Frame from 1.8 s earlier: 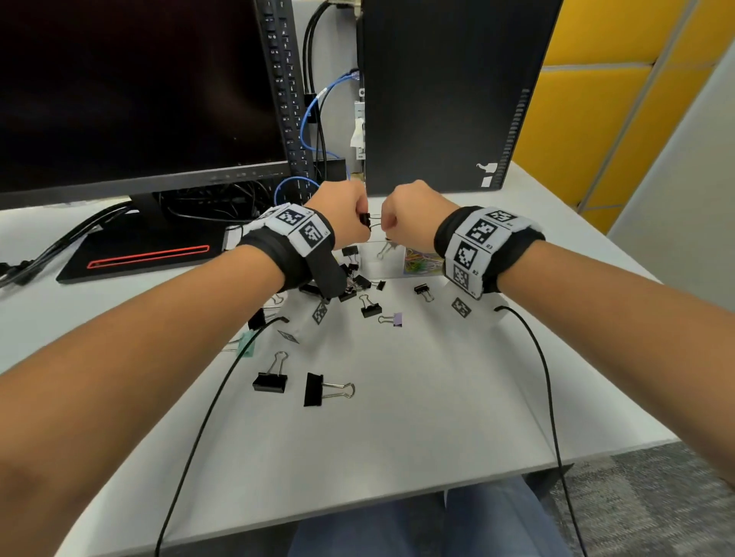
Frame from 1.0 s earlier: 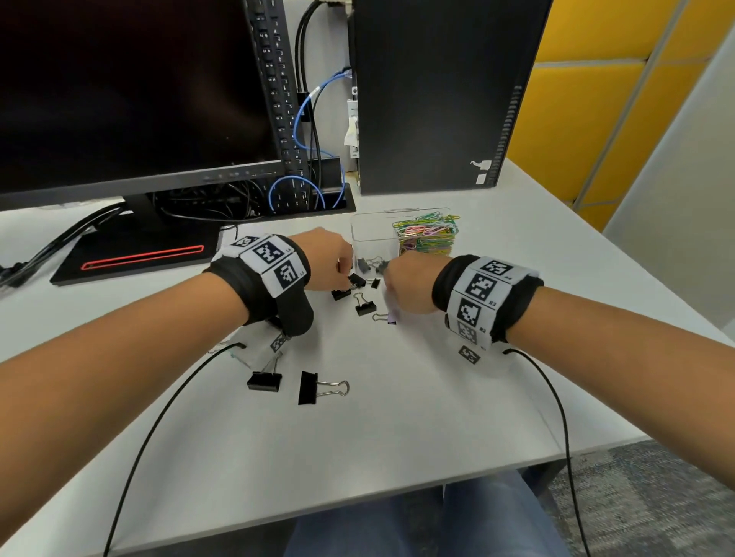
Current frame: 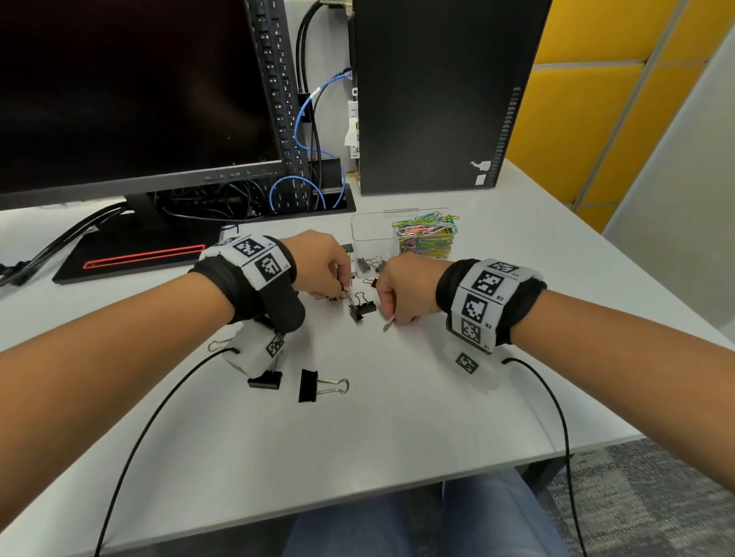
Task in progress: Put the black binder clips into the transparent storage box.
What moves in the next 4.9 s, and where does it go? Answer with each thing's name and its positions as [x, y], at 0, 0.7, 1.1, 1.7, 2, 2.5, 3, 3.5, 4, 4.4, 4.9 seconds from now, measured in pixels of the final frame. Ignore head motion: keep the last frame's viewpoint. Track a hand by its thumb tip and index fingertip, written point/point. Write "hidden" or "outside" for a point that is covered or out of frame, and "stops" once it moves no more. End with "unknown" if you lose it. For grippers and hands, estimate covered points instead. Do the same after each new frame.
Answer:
transparent storage box: [402, 243] [402, 243] [402, 243] [402, 243] [402, 243] [402, 243] [402, 243] [395, 252] [394, 256] stops
small purple binder clip: [389, 322] [391, 226] hidden hidden hidden hidden hidden hidden hidden hidden hidden
small black binder clip: [367, 307] [367, 307] [367, 307] [367, 307] [367, 311] [388, 319] [388, 287] hidden hidden hidden hidden
small black binder clip: [355, 312] [350, 327] [350, 327] [347, 329] [340, 279] hidden hidden hidden hidden hidden hidden
small black binder clip: [345, 289] [372, 227] hidden hidden hidden hidden hidden hidden hidden hidden hidden
medium black binder clip: hidden [334, 275] [334, 275] [334, 275] [334, 275] [334, 275] [334, 275] [334, 275] [342, 290] [343, 294] [339, 312]
left hand: [339, 287]/[346, 285] [367, 223]/[374, 217] [362, 237]/[363, 239] [356, 338]/[351, 327] [344, 285]/[346, 279] [377, 225]/[377, 221] [363, 233]/[366, 233] [344, 241]/[348, 239] [342, 300]/[338, 283] [338, 296]/[336, 287] [330, 310]/[334, 305]
right hand: [400, 318]/[388, 318] [402, 228]/[399, 227] [377, 213]/[375, 211] [375, 295]/[355, 286] [372, 306]/[363, 302] [389, 326]/[389, 313] [390, 295]/[397, 286] [385, 220]/[384, 226] [380, 234]/[373, 243] [400, 229]/[393, 242] [396, 232]/[387, 244]

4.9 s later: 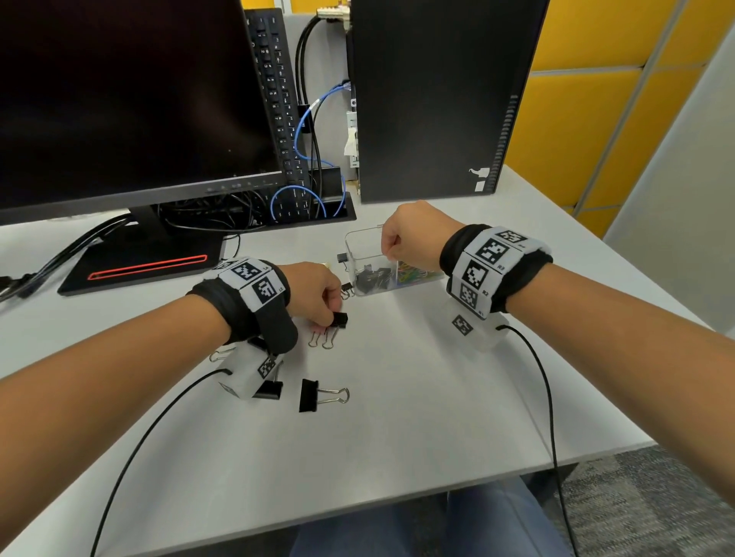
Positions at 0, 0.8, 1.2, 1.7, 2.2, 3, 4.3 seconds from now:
small purple binder clip: [332, 286] [332, 286] [332, 286] [332, 286] [332, 286] hidden [386, 228]
medium black binder clip: [339, 320] [332, 314] [361, 208] [368, 263] hidden hidden hidden
medium black binder clip: hidden hidden hidden [317, 307] [318, 307] [324, 321] [324, 321]
left hand: [330, 319]/[334, 314] [343, 335]/[335, 316] [375, 214]/[367, 203] [366, 241]/[360, 248] [322, 325]/[311, 289] [298, 313]/[300, 307] [353, 231]/[360, 231]
right hand: [395, 240]/[386, 253] [396, 241]/[386, 256] [396, 243]/[385, 250] [387, 247]/[382, 255] [386, 241]/[383, 245] [337, 311]/[329, 302] [385, 235]/[378, 228]

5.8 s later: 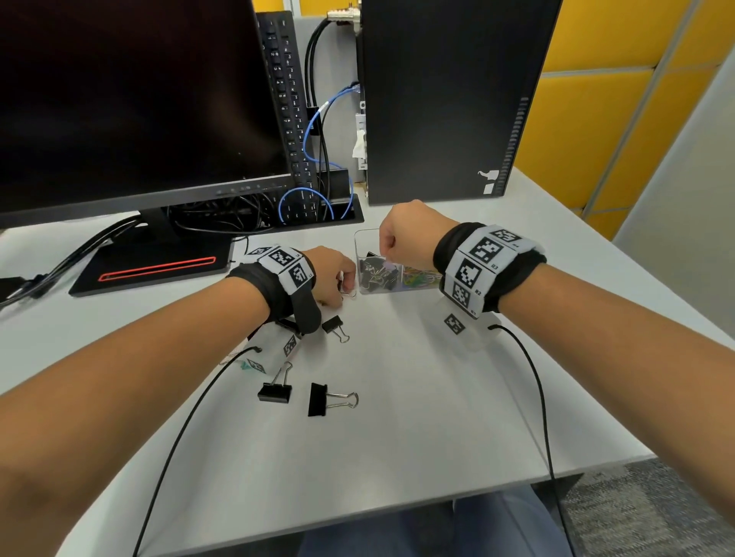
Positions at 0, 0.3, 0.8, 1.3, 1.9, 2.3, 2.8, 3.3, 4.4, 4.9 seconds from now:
small yellow binder clip: [331, 272] [331, 272] [331, 272] [352, 306] [369, 261] [382, 229] hidden hidden hidden hidden
medium black binder clip: [333, 325] [333, 325] [333, 325] [333, 325] [333, 325] [333, 325] [333, 325] [331, 318] [380, 255] [380, 255]
small black binder clip: [341, 277] [341, 297] [360, 229] hidden hidden hidden hidden hidden hidden hidden
left hand: [340, 301]/[347, 287] [338, 304]/[339, 297] [374, 242]/[361, 225] [350, 286]/[336, 282] [341, 261]/[331, 254] [376, 224]/[379, 223] [352, 268]/[343, 270] [332, 329]/[335, 312] [333, 269]/[345, 255] [259, 346]/[279, 314]
right hand: [390, 253]/[384, 256] [390, 250]/[384, 254] [402, 247]/[389, 252] [407, 246]/[392, 255] [406, 242]/[392, 254] [405, 241]/[393, 252] [408, 244]/[392, 256] [408, 245]/[394, 253] [402, 247]/[396, 250] [314, 321]/[296, 319]

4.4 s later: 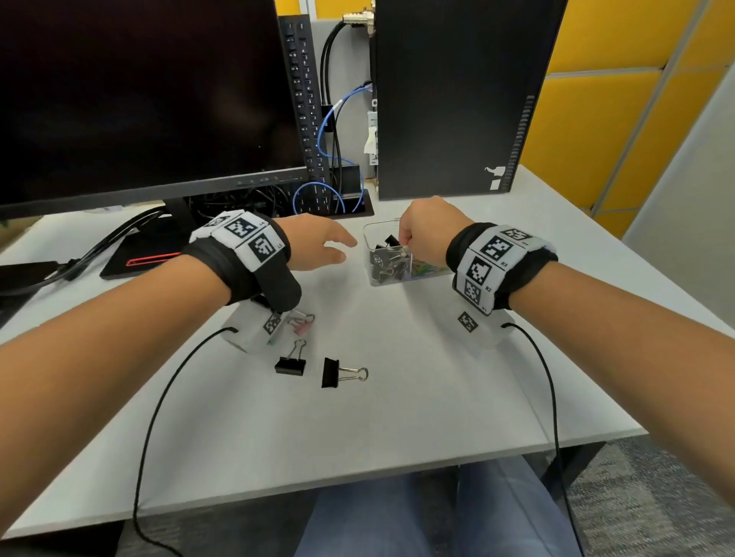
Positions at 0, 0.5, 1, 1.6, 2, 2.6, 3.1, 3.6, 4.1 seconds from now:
large black binder clip: [333, 373] [333, 373] [333, 373] [333, 373] [333, 373] [333, 373] [333, 373] [333, 373] [348, 352]
large black binder clip: hidden [276, 311] [279, 314] [279, 314] [279, 314] [279, 314] [279, 314] [279, 314] [290, 292]
mint green binder clip: [267, 336] [267, 336] [272, 338] [314, 265] [380, 209] [387, 225] [378, 241] stops
pink binder clip: [301, 327] [301, 327] [333, 286] [374, 234] [398, 258] stops
left hand: [347, 253]/[357, 242] [277, 323]/[295, 296] [276, 360]/[259, 337] [310, 280]/[305, 269] [382, 227]/[375, 215] [381, 226]/[384, 214] [378, 233]/[378, 230] [303, 314]/[300, 300] [295, 310]/[296, 294]
right hand: [412, 234]/[406, 238] [328, 301]/[312, 299] [322, 325]/[317, 327] [381, 232]/[367, 223] [404, 228]/[393, 236] [406, 236]/[399, 244] [407, 235]/[398, 245] [337, 336]/[333, 329] [350, 360]/[340, 347]

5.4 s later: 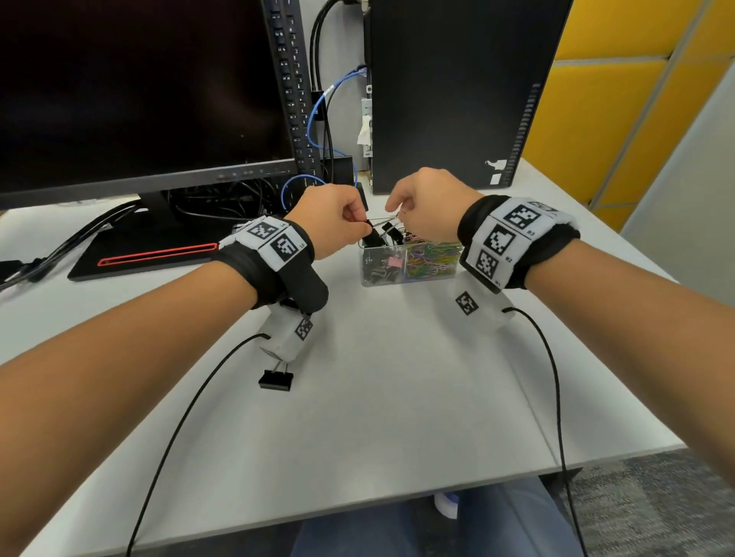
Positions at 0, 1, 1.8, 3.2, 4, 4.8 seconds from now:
large black binder clip: [276, 379] [276, 379] [276, 379] [275, 379] [386, 199] [387, 233]
large black binder clip: [372, 235] [364, 213] [380, 227] [372, 227] [372, 227] hidden
medium black binder clip: hidden hidden hidden [266, 297] [326, 210] [371, 222]
left hand: [370, 225]/[362, 222] [364, 215]/[362, 203] [371, 220]/[376, 214] [265, 304]/[269, 292] [332, 215]/[324, 199] [372, 227]/[369, 212]
right hand: [411, 208]/[387, 206] [403, 210]/[389, 216] [396, 224]/[394, 227] [287, 368]/[254, 358] [371, 209]/[373, 211] [395, 234]/[385, 228]

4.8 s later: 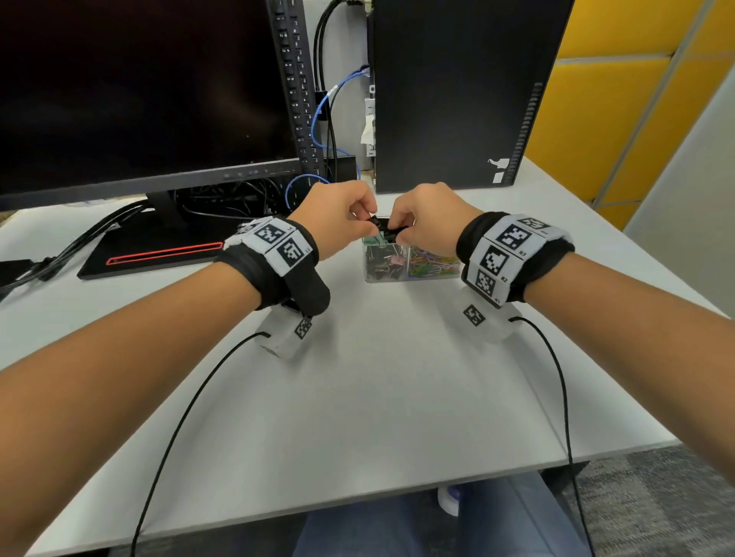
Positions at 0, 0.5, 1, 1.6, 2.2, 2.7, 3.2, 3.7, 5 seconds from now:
medium black binder clip: [374, 221] [372, 214] [377, 236] [377, 236] [380, 237] [394, 236] stops
left hand: [376, 225]/[373, 211] [376, 216]/[372, 203] [383, 236]/[383, 233] [372, 235]/[370, 234] [371, 243]/[370, 241] [387, 241]/[385, 223] [394, 232]/[394, 227] [390, 234]/[388, 231] [387, 242]/[385, 223]
right hand: [398, 232]/[389, 227] [405, 232]/[397, 226] [400, 226]/[394, 223] [397, 221]/[389, 226] [397, 229]/[399, 233] [431, 214]/[420, 217] [417, 303]/[435, 307] [426, 284]/[416, 291] [442, 213]/[428, 221]

